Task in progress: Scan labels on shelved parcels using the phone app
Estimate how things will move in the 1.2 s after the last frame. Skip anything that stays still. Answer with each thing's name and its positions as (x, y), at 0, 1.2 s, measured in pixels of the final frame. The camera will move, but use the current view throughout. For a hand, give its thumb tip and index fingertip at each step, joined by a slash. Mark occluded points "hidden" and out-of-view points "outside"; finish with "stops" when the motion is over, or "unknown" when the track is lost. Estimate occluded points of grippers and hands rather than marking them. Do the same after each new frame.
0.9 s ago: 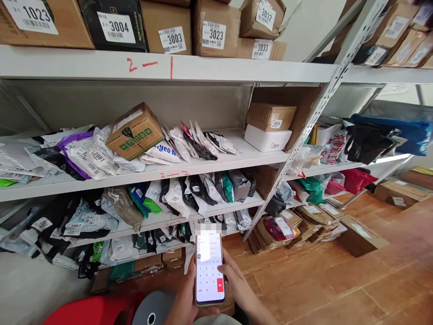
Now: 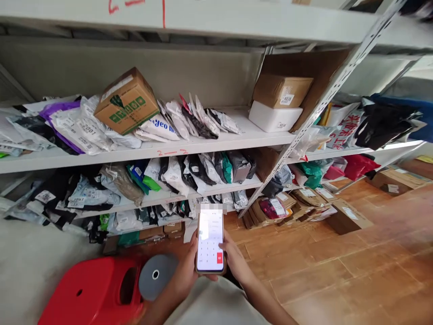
right hand: (220, 247)/(212, 231) (217, 265)/(213, 229)

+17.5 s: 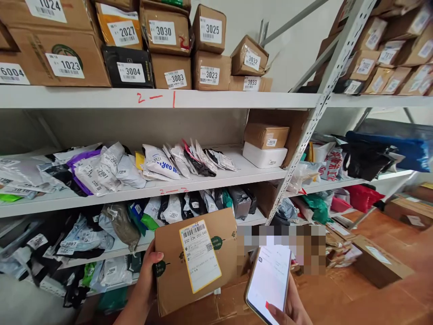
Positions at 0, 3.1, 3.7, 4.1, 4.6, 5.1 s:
smartphone: (269, 281) hidden (277, 223) (260, 226) (253, 224) (252, 223)
cardboard box with green print: (196, 259) (301, 75) stops

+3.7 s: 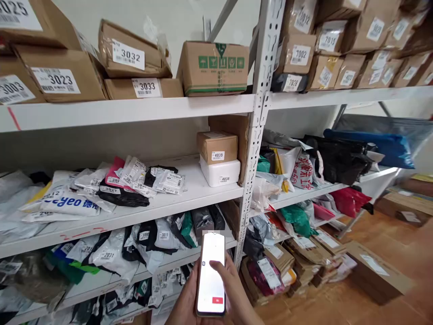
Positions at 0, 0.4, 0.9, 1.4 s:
smartphone: (212, 274) (195, 275) (182, 276) (180, 274)
left hand: (192, 268)/(202, 260) (177, 271)/(185, 264) (167, 269)/(181, 267) (165, 273)/(179, 262)
right hand: (212, 260)/(212, 249) (197, 267)/(200, 251) (190, 278)/(189, 251) (186, 286)/(185, 252)

